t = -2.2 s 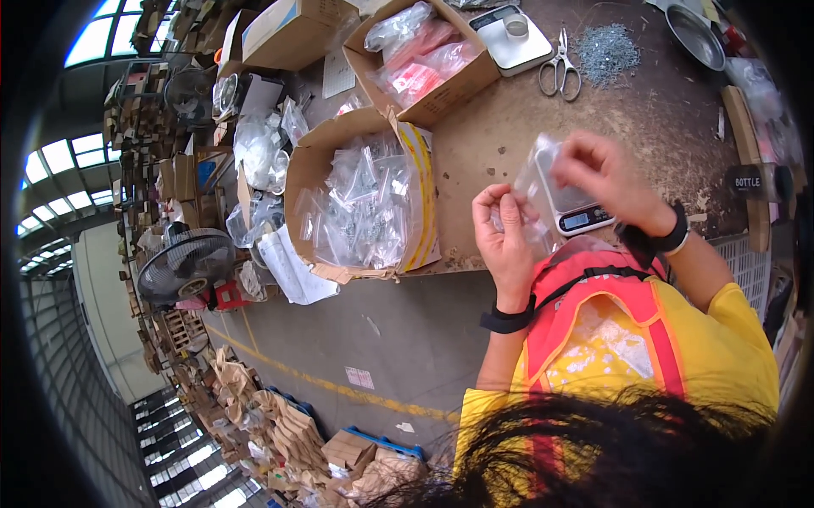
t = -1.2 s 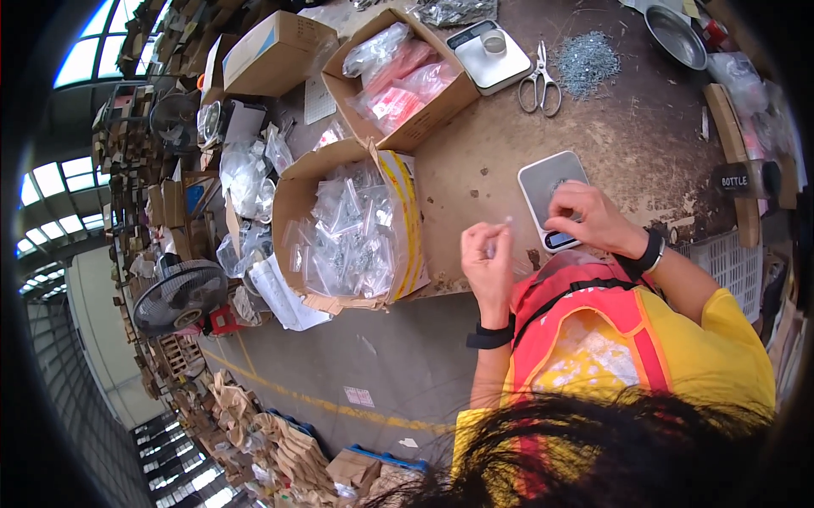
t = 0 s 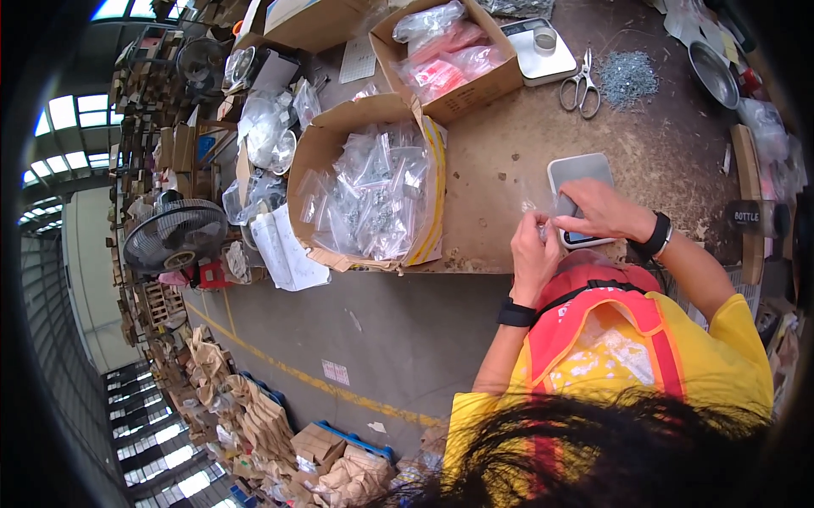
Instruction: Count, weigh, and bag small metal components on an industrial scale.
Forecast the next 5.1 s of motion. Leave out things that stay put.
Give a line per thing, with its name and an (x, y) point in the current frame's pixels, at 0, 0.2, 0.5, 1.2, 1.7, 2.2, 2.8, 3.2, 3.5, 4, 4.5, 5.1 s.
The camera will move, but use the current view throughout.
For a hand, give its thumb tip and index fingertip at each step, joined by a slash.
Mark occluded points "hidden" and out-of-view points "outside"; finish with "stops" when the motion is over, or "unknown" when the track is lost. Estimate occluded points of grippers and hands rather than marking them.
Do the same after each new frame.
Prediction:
small clear measuring cup: (566, 206) (555, 198) (622, 130) (664, 89) (611, 170) (590, 184) stops
small clear zip bag: (537, 211) (546, 217) (521, 218) (519, 218) (515, 223) (511, 229) (514, 224) (518, 225) stops
pinch of small metal parts: hidden hidden hidden hidden hidden hidden (645, 107) (608, 161) (588, 169) (595, 167) (602, 164) (591, 169)
left hand: (549, 223)/(543, 219) (545, 224)/(542, 218) (517, 225)/(515, 218) (518, 225)/(515, 216) (510, 230)/(511, 229) (505, 235)/(507, 234) (506, 235)/(507, 235) (511, 236)/(511, 237) stops
right hand: (560, 222)/(567, 196) (550, 218)/(572, 199) (616, 147)/(618, 120) (656, 99)/(661, 82) (605, 191)/(607, 157) (631, 113)/(648, 92) (652, 98)/(645, 94) (613, 140)/(605, 147) (592, 155)/(580, 158) (595, 157)/(583, 156) (604, 154)/(595, 147) (601, 157)/(591, 152)

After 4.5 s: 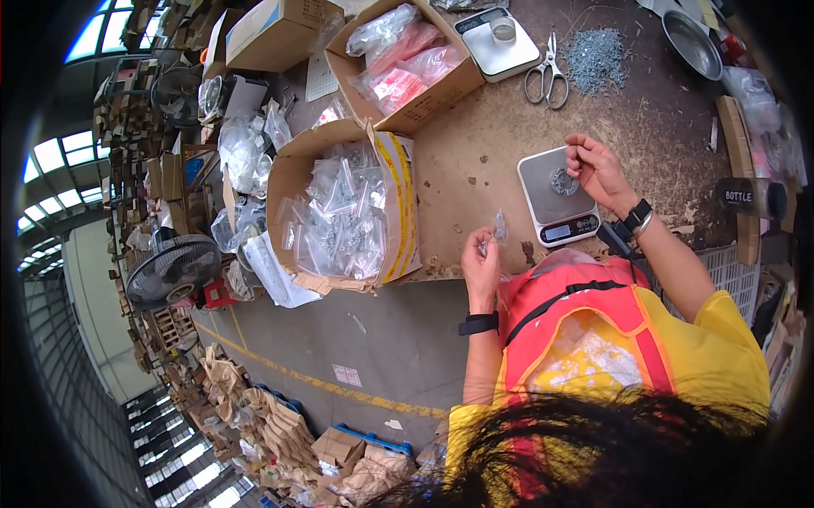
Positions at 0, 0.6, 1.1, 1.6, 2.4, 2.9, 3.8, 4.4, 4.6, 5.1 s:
small clear zip bag: (499, 229) (499, 229) (499, 230) (501, 229) (505, 220) (481, 235) hidden hidden hidden hidden
small clear zip bag: hidden hidden hidden hidden hidden hidden (544, 209) (521, 216) (521, 234) (490, 232)
left hand: (492, 238)/(494, 240) (493, 239)/(494, 240) (494, 238)/(495, 236) (498, 229)/(496, 226) (500, 225)/(500, 225) (467, 236)/(465, 234) (480, 223)/(474, 205) (511, 228)/(513, 230) (522, 230)/(515, 234) (494, 225)/(491, 222)
right hand: (578, 145)/(567, 139) (574, 149)/(562, 145) (594, 95)/(585, 87) (519, 222)/(513, 215) (524, 210)/(518, 202) (536, 190)/(534, 186) (533, 206)/(539, 204) (536, 206)/(537, 196) (534, 217)/(541, 206) (561, 211)/(567, 186)

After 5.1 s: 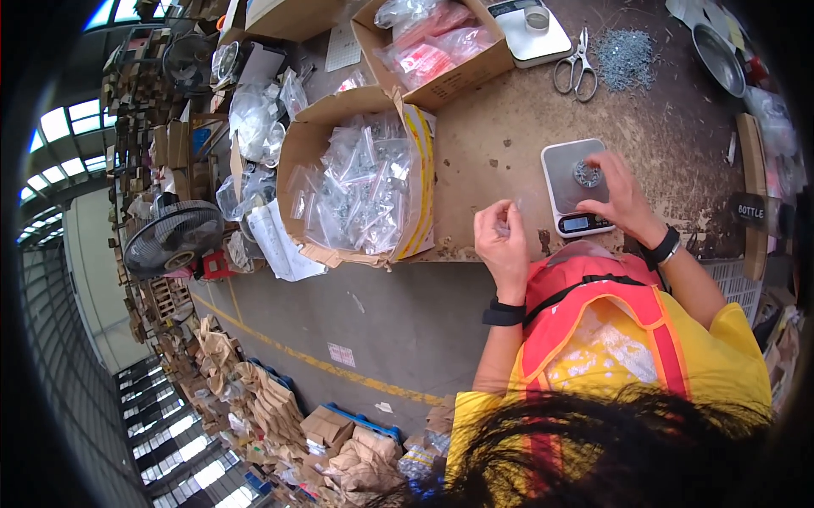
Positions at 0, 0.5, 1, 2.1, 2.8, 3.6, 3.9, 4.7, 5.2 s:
small clear measuring cup: (586, 174) (564, 211) (557, 204) (642, 69) (590, 164) (583, 174) stops
small clear zip bag: (511, 216) (517, 202) (530, 199) (516, 204) (519, 205) (527, 216) (528, 216) (528, 216) (519, 217)
left hand: (516, 209)/(512, 206) (513, 204)/(507, 204) (537, 219)/(534, 212) (506, 206)/(509, 204) (506, 210)/(509, 211) (518, 220)/(518, 215) (515, 216)/(516, 213) (523, 214)/(523, 212) (510, 218)/(508, 217)
right hand: (583, 203)/(591, 178) (567, 225)/(560, 190) (554, 216)/(557, 192) (635, 77)/(644, 60) (594, 181)/(591, 149) (542, 216)/(542, 208) (546, 215)/(545, 208) (542, 208)/(539, 198) (537, 206)/(538, 198)

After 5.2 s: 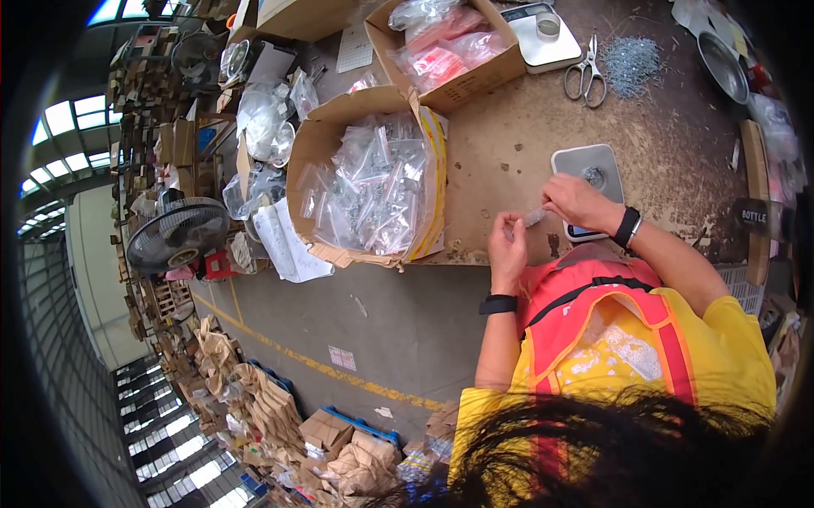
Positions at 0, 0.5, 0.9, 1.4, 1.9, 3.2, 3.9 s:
small clear zip bag: (532, 218) (518, 210) hidden hidden hidden hidden hidden
small clear zip bag: hidden hidden hidden hidden hidden (557, 220) (513, 219)
left hand: (522, 220)/(520, 219) (501, 216)/(500, 211) (375, 243)/(362, 233) (514, 202)/(509, 199) (523, 211)/(522, 211) (561, 212)/(557, 216) (520, 214)/(518, 212)
right hand: (549, 208)/(551, 201) (584, 168)/(588, 162) (655, 107)/(659, 102) (661, 114)/(659, 108) (625, 168)/(625, 164) (568, 212)/(574, 208) (598, 212)/(606, 195)

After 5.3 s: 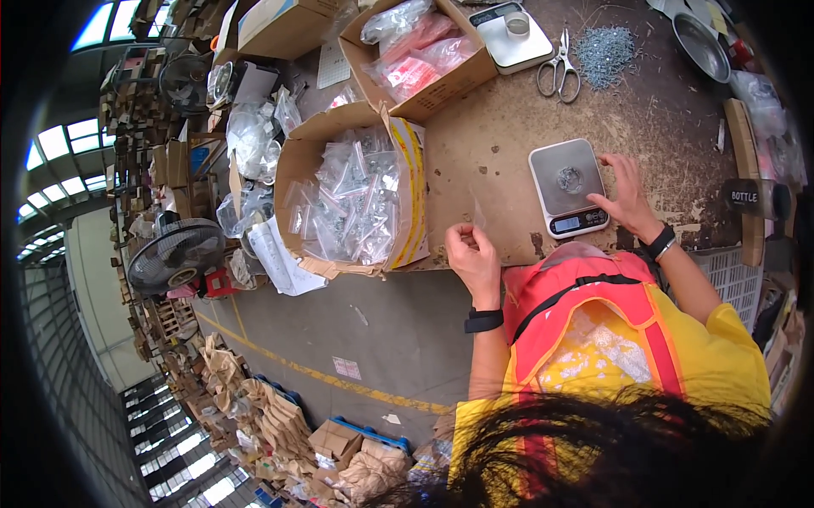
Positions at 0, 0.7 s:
left hand: (473, 226)/(470, 230) (490, 213)/(487, 212)
right hand: (597, 194)/(606, 156) (559, 208)/(559, 169)

